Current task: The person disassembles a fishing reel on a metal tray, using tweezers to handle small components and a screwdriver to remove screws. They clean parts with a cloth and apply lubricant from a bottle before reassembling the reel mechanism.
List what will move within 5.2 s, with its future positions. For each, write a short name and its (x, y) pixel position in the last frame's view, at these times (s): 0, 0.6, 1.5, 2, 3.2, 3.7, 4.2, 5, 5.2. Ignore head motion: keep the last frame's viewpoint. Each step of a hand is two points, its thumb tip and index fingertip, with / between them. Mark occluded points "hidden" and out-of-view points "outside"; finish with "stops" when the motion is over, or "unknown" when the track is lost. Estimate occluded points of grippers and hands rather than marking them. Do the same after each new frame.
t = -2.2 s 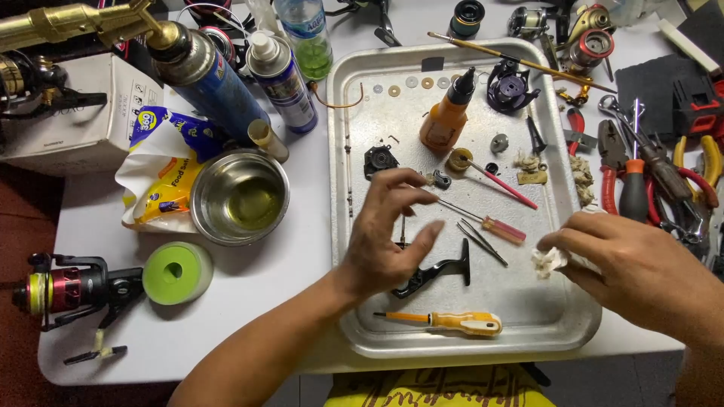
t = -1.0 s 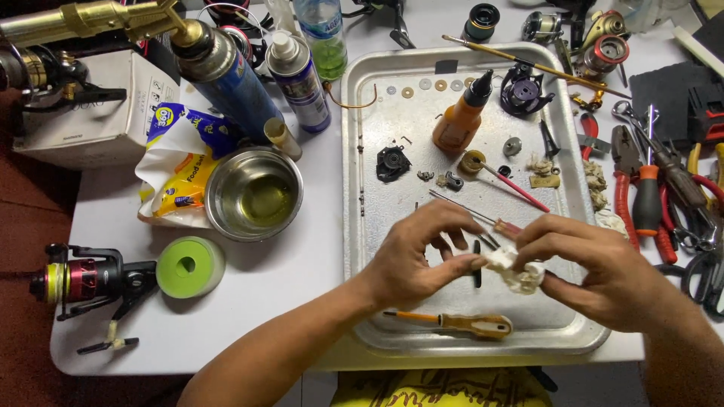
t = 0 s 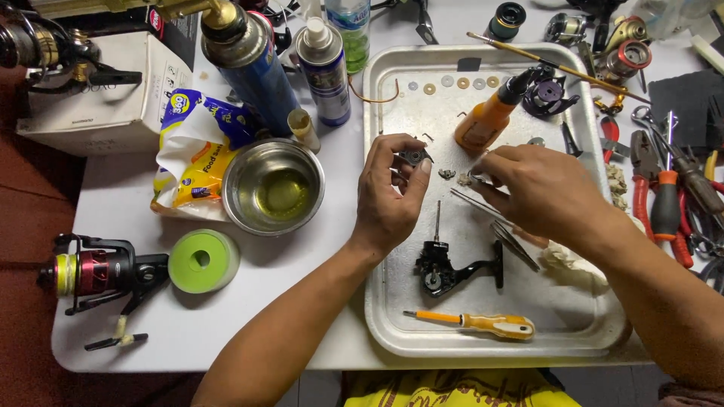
metal tweezers: (515, 245) (513, 236) (485, 168) (470, 169) (507, 196) (500, 209) (540, 193) (509, 232) (509, 232)
black reel side cover: (412, 158) (427, 159) (418, 158) (416, 160) (420, 155) stops
small metal slider block: (447, 174) (447, 174) (447, 174) (447, 174) (481, 190) (479, 205) (479, 201) (467, 187) (475, 200)
pink-handled brush: (569, 177) (569, 177) (569, 177) (569, 177) (569, 177) (569, 177) (569, 177) (576, 164) (573, 170)
left hand: (425, 164)/(421, 152) (432, 163)/(425, 151) (432, 166)/(428, 156) (431, 163)/(427, 154) (491, 221)/(476, 185) (488, 218)/(481, 187) (486, 216)/(479, 188) (478, 198)/(474, 171) (484, 211)/(484, 182)
right hand: (478, 187)/(477, 172) (523, 259)/(523, 230) (495, 177)/(488, 163) (483, 173)/(477, 170) (521, 200)/(503, 196) (511, 210)/(490, 210) (543, 200)/(527, 190) (546, 192)/(557, 177) (536, 196)/(545, 183)

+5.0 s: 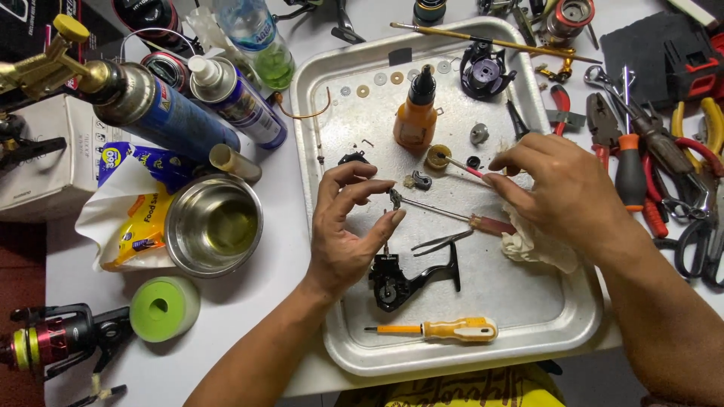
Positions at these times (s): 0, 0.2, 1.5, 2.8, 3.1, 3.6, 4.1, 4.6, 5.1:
small metal slider block: (395, 198) (403, 211) (405, 228) (409, 236) (419, 233) stops
pink-handled brush: (473, 171) (478, 173) (504, 214) (489, 209) (513, 205) (494, 201) (508, 211) (497, 234) (496, 242)
left hand: (399, 212)/(390, 184) (405, 226)/(401, 195) (403, 246)/(413, 212) (409, 256)/(418, 224) (425, 252)/(422, 223) stops
right hand: (489, 183)/(498, 166) (481, 188)/(491, 172) (508, 228)/(496, 214) (505, 207)/(486, 206) (521, 210)/(509, 198) (494, 207)/(493, 198) (498, 216)/(497, 208) (488, 237)/(479, 228) (481, 248)/(478, 234)

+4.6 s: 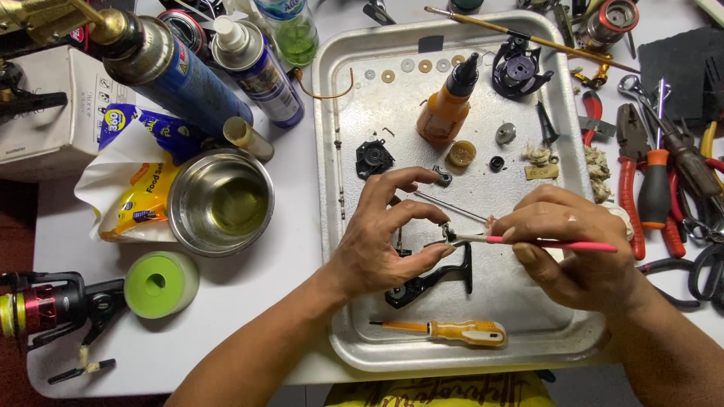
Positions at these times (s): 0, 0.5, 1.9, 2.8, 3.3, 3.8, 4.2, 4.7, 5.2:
small metal slider block: (448, 233) (449, 233) (449, 236) (450, 241) (452, 241) (450, 240) (456, 246) (450, 235) (450, 241)
pink-handled brush: (536, 242) (537, 251) (547, 245) (546, 246) (545, 244) (550, 246) (548, 226) (550, 243) (555, 246)
left hand: (449, 250)/(443, 218) (447, 250)/(444, 218) (450, 252)/(444, 223) (451, 258)/(449, 226) (452, 259)/(448, 229) (453, 258)/(450, 230) (454, 261)/(454, 232) (447, 254)/(454, 225) (440, 262)/(451, 234)
right hand: (520, 243)/(511, 233) (515, 254)/(511, 239) (531, 248)/(521, 242) (517, 256)/(516, 241) (518, 247)/(514, 237) (524, 249)/(525, 242) (534, 233)/(530, 221) (532, 247)/(522, 235) (539, 259)/(531, 238)

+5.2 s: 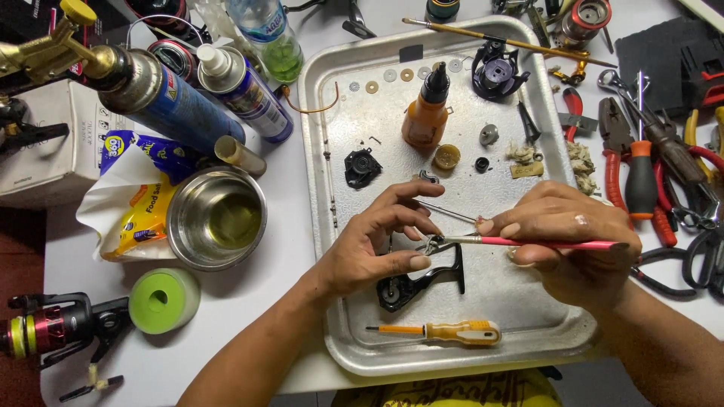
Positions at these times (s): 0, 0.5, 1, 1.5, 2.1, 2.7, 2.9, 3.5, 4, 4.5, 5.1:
crumpled white tissue: (530, 255) (530, 255) (530, 255) (530, 255) (530, 255) (530, 255) (530, 255) (530, 255) (530, 255) (534, 248) (458, 280)
small metal slider block: (432, 243) (425, 245) (436, 255) (434, 249) (404, 210) (388, 193) (385, 188) (388, 197) (381, 197) stops
pink-handled brush: (529, 242) (531, 246) (514, 263) (529, 255) (541, 166) (505, 163) (485, 170) (480, 175) (480, 179) (485, 190) (485, 190)
left hand: (424, 263)/(433, 236) (425, 265)/(423, 233) (434, 272)/(432, 246) (435, 268)/(431, 238) (404, 228)/(400, 200) (386, 211)/(381, 185) (389, 208)/(376, 180) (387, 212)/(382, 184) (380, 213)/(376, 189) (379, 214)/(373, 180) (453, 292)/(459, 261)
right hand: (514, 255)/(507, 236) (517, 254)/(509, 241) (488, 270)/(483, 249) (515, 262)/(508, 249) (581, 184)/(524, 158) (499, 173)/(506, 163) (485, 182)/(491, 169) (481, 190)/(487, 173) (486, 190)/(496, 167) (540, 267)/(540, 228) (478, 287)/(469, 279)

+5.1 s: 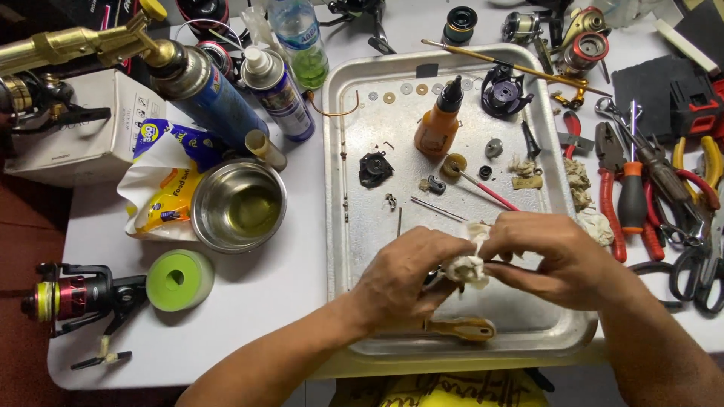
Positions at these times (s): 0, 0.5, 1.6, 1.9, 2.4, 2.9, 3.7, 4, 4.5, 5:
crumpled white tissue: (467, 262) (449, 266) (518, 292) stops
black reel side cover: (376, 168) (376, 168) (376, 168) (376, 168) (349, 161) (354, 169) (364, 169) (357, 179) (362, 171) (362, 171)
left hand: (460, 281)/(467, 249) (442, 264)/(456, 254) (375, 188)/(367, 140) (366, 194)/(360, 152) (343, 180)/(332, 147) (343, 190)/(338, 162) (356, 186)/(346, 162) (377, 180)/(379, 175) (444, 238)/(450, 230) (441, 234)/(442, 227)
right hand: (483, 274)/(475, 266) (458, 266)/(449, 249) (379, 140)/(395, 147) (367, 103)/(385, 116) (373, 127)/(378, 137) (372, 141)/(373, 146) (359, 134)/(381, 139) (413, 199)/(409, 187) (461, 239)/(454, 226) (451, 226)/(445, 221)

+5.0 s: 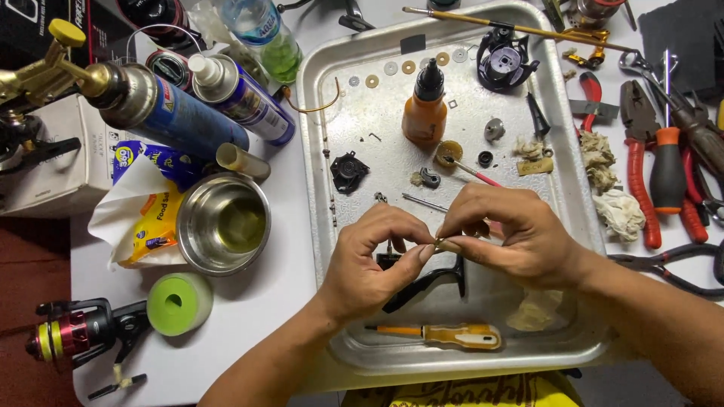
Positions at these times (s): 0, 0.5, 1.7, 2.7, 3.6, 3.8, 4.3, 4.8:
crumpled white tissue: (536, 309) (536, 309) (574, 283) (537, 296) stops
black reel body with shaft: (413, 285) (413, 285) (413, 285) (411, 278) (475, 310) (496, 311) (448, 267) (413, 239)
tiny flat metal plate: (439, 244) (436, 244) hidden (464, 238) (479, 196) (515, 157) (443, 158) (426, 232)
left hand: (432, 250)/(433, 241) (424, 245)/(427, 246) (566, 301)/(562, 292) (375, 268)/(392, 270) (428, 332)/(456, 305) (441, 381)/(467, 329) (403, 257)/(453, 217) (395, 241)/(406, 194)
right hand: (442, 241)/(434, 235) (445, 237)/(440, 237) (514, 197)/(516, 193) (484, 243)/(470, 238) (499, 205)/(498, 198) (542, 165)/(546, 164) (454, 159)/(456, 153) (440, 230)/(436, 226)

